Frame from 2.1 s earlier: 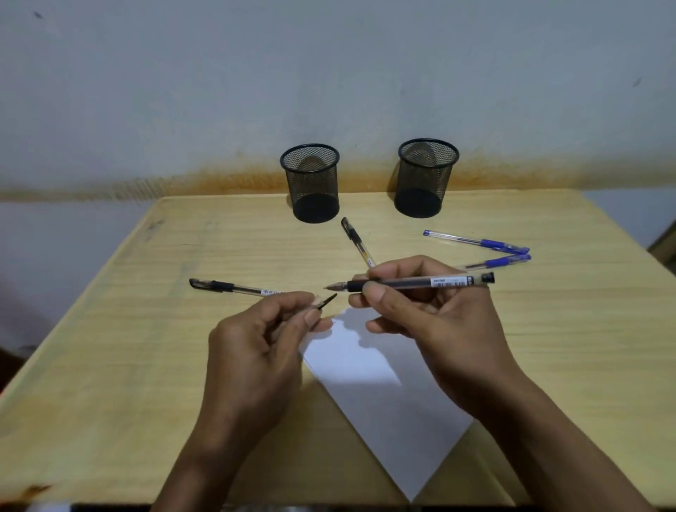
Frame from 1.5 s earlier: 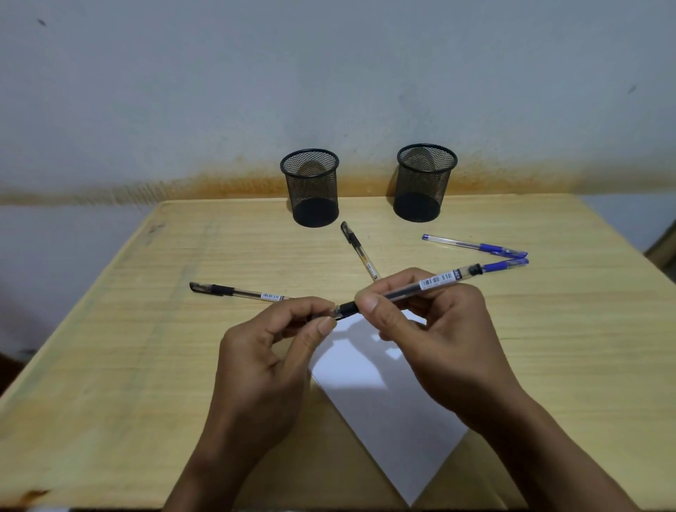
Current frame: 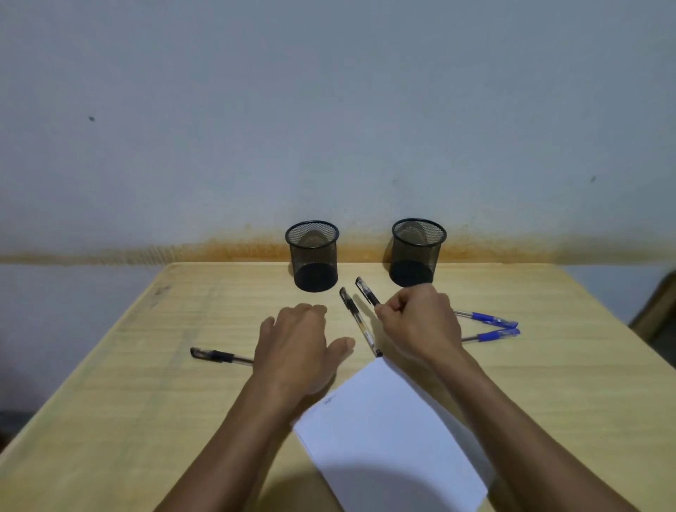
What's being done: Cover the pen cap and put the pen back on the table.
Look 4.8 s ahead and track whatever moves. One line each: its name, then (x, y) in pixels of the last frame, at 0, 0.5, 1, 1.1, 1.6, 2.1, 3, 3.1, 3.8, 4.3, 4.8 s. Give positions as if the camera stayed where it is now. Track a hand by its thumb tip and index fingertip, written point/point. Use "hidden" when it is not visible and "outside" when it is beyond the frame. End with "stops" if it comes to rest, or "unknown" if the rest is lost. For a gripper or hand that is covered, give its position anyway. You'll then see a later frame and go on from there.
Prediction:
black gel pen: (238, 359) (238, 359) (238, 359) (221, 364) (209, 364) (293, 320) (405, 338) (398, 341) (368, 368) (370, 368) (375, 369)
clear pen cap with black clip: (201, 354) (201, 354) (198, 354) (197, 354) (198, 368) (287, 355) (226, 398) stops
left hand: (353, 335)/(325, 305) (348, 340)/(320, 329) (254, 380)/(231, 348) (236, 401)/(215, 374) (206, 381)/(199, 347) (292, 361)/(295, 354) (237, 404)/(228, 389) (268, 407)/(260, 387) (331, 441)/(328, 412) stops
right hand: (380, 304)/(383, 321) (374, 305)/(381, 314) (263, 343)/(274, 326) (253, 356)/(265, 337) (267, 350)/(275, 353) (314, 319)/(309, 326) (394, 328)/(388, 337) (375, 345)/(385, 343) (348, 383)/(359, 382) (352, 388)/(369, 386) (353, 390)/(370, 388)

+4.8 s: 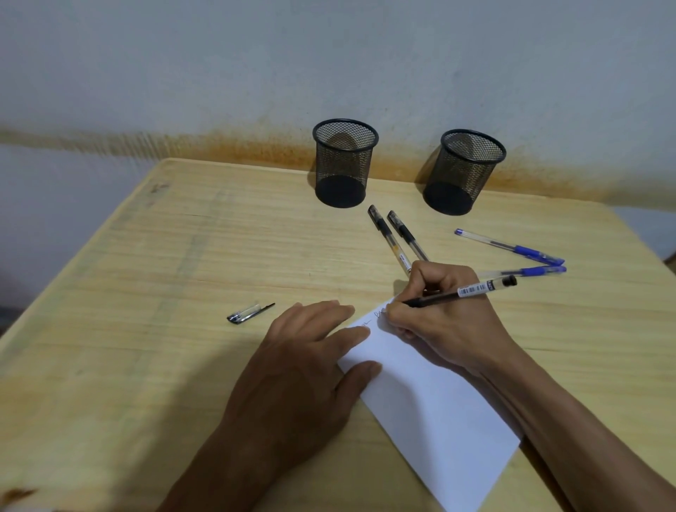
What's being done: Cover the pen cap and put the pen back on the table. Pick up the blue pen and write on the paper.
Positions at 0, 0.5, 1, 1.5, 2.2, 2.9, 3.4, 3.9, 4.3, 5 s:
black gel pen: (451, 295) (453, 293) (451, 293) (459, 294) (522, 272) (546, 266) (527, 248) (399, 251) (377, 240) (380, 250)
blue gel pen: (514, 272) (514, 272) (514, 272) (514, 272) (514, 272) (514, 272) (514, 272) (514, 272) (514, 272) (488, 272)
clear pen cap with black clip: (248, 314) (248, 314) (248, 314) (291, 299) (365, 275) (417, 289) (412, 269) (340, 227) (360, 217) (359, 218)
left hand: (371, 363)/(363, 334) (371, 364)/(363, 335) (371, 364)/(363, 335) (287, 316)/(277, 288) (353, 287)/(363, 274) (416, 293)/(424, 292) (413, 275)/(425, 269) (343, 247)/(323, 195) (333, 285)/(310, 249) (337, 292)/(312, 259)
right hand: (388, 315)/(409, 314) (391, 313)/(411, 310) (392, 309)/(415, 309) (396, 302)/(413, 304) (447, 275)/(454, 262) (507, 277)/(483, 266) (468, 266)/(452, 253) (395, 252)/(398, 256) (379, 232)/(387, 237) (515, 273)/(497, 271)

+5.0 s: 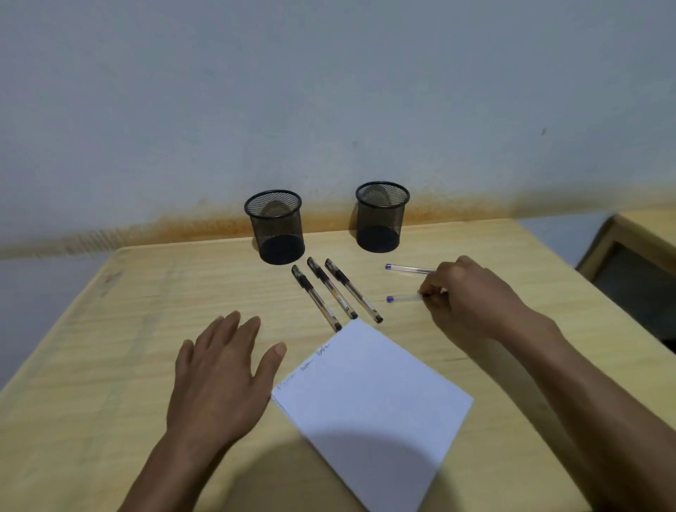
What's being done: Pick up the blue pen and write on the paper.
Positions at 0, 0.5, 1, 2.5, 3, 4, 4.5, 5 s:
blue gel pen: (425, 297) (426, 303) (364, 284) (397, 340) (390, 334) (394, 331) (395, 327) (403, 320)
clear pen cap with blue clip: hidden hidden (325, 319) (244, 335) stops
left hand: (277, 343)/(256, 317) (278, 346)/(256, 320) (334, 318)/(332, 301) (321, 394)/(320, 378) stops
right hand: (434, 294)/(423, 296) (431, 301)/(416, 287) (358, 283)/(358, 280) (348, 358)/(348, 358) (338, 359)/(349, 354) (342, 361)/(356, 354) (341, 357)/(357, 349) (347, 342)/(358, 341)

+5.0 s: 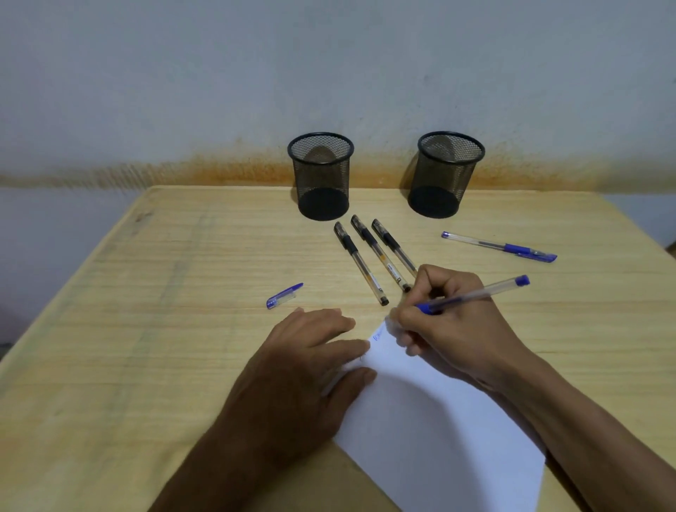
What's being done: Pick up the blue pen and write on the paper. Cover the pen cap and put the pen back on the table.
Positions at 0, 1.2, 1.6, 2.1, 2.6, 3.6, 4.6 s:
blue gel pen: (465, 298) (529, 253) (498, 256) (468, 291) (473, 269) (450, 261) (450, 261)
blue gel pen: (499, 247) (499, 247) (499, 247) (499, 247) (499, 247) (487, 229) (419, 276)
clear pen cap with blue clip: (283, 296) (382, 286) (386, 289) (370, 293) (439, 227) (440, 240) (440, 240)
clear pen cap with blue clip: (545, 257) (545, 257) (545, 257) (545, 257) (545, 257) hidden (347, 303)
left hand: (367, 368)/(365, 349) (372, 295)/(384, 289) (389, 295)/(404, 287) (379, 295)/(389, 291) (385, 333)/(362, 285) (370, 335)/(338, 307) (371, 319)/(371, 307)
right hand: (396, 316)/(411, 317) (455, 259)/(441, 262) (427, 267)/(429, 268) (474, 294)/(488, 283) (464, 265)/(466, 280) (490, 218)/(491, 231) (417, 272)/(415, 274)

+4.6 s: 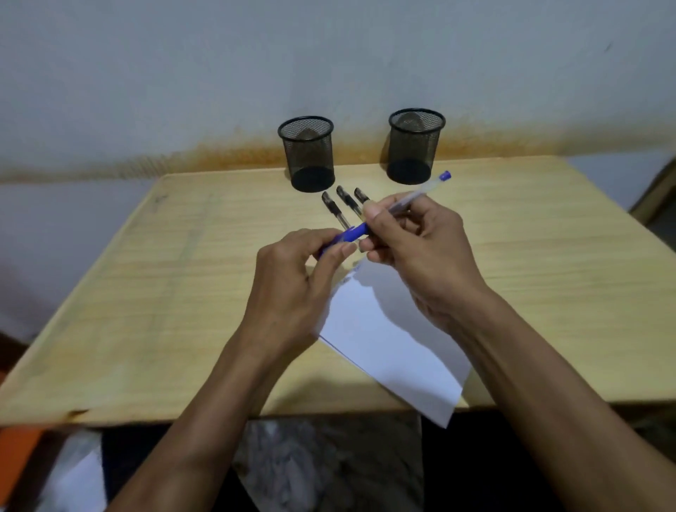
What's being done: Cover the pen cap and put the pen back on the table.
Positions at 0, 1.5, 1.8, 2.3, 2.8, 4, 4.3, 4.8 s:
blue gel pen: (381, 215) (408, 224) (402, 229) (406, 228) (407, 225) (431, 216) (456, 196) (491, 119)
clear pen cap with blue clip: (330, 247) (288, 250) (288, 250) (288, 250) (288, 250) (287, 251) (301, 243) (382, 203)
left hand: (343, 245)/(344, 239) (349, 296)/(344, 278) (351, 298)/(349, 275) (349, 298)/(348, 276) (349, 298)/(348, 276) (290, 255)/(283, 244) (287, 245)/(288, 257) (361, 206)/(375, 205)
right hand: (372, 204)/(373, 207) (377, 256)/(386, 253) (374, 258)/(384, 256) (377, 257)/(388, 256) (377, 253)/(388, 253) (382, 240)/(390, 237) (399, 221)/(409, 216) (426, 172)/(422, 182)

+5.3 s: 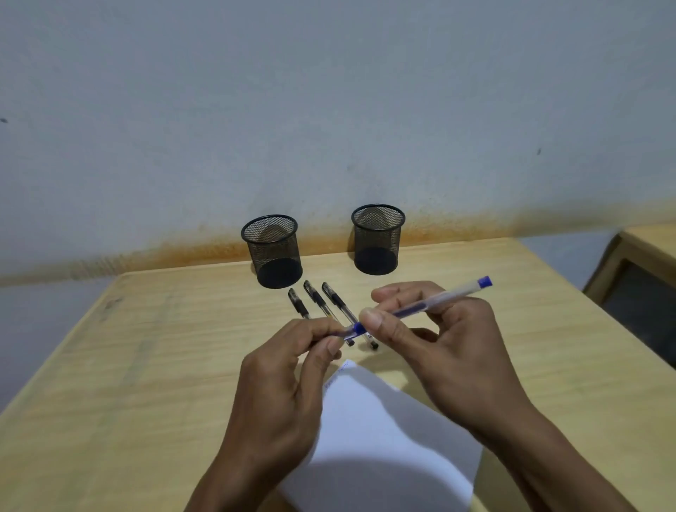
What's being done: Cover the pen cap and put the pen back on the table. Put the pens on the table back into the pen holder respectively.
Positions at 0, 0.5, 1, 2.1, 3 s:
black gel pen: (350, 315) (350, 315) (350, 315) (345, 317) (248, 160)
black gel pen: (304, 314) (304, 314) (304, 314) hidden (243, 162)
black gel pen: (326, 310) (326, 310) (326, 310) (335, 335) (245, 161)
blue gel pen: (384, 303) (384, 303) (384, 303) (400, 311) (410, 154)
blue gel pen: (412, 309) (400, 311) (400, 335) (397, 311) (414, 151)
clear pen cap with black clip: (327, 288) (327, 288) hidden (333, 285) (221, 132)
clear pen cap with black clip: (294, 297) (294, 297) hidden hidden (218, 131)
clear pen cap with blue clip: (380, 295) (380, 295) (380, 295) (390, 290) (432, 118)
clear pen cap with blue clip: (339, 336) (337, 321) (369, 293) (383, 291) (432, 121)
left hand: (331, 337)/(350, 332) (332, 316)/(340, 323) (372, 279)/(380, 290) (355, 305)/(327, 304) (250, 126)/(264, 127)
right hand: (372, 317)/(373, 320) (417, 311)/(425, 308) (393, 329)/(392, 336) (399, 322)/(410, 300) (407, 126)/(386, 131)

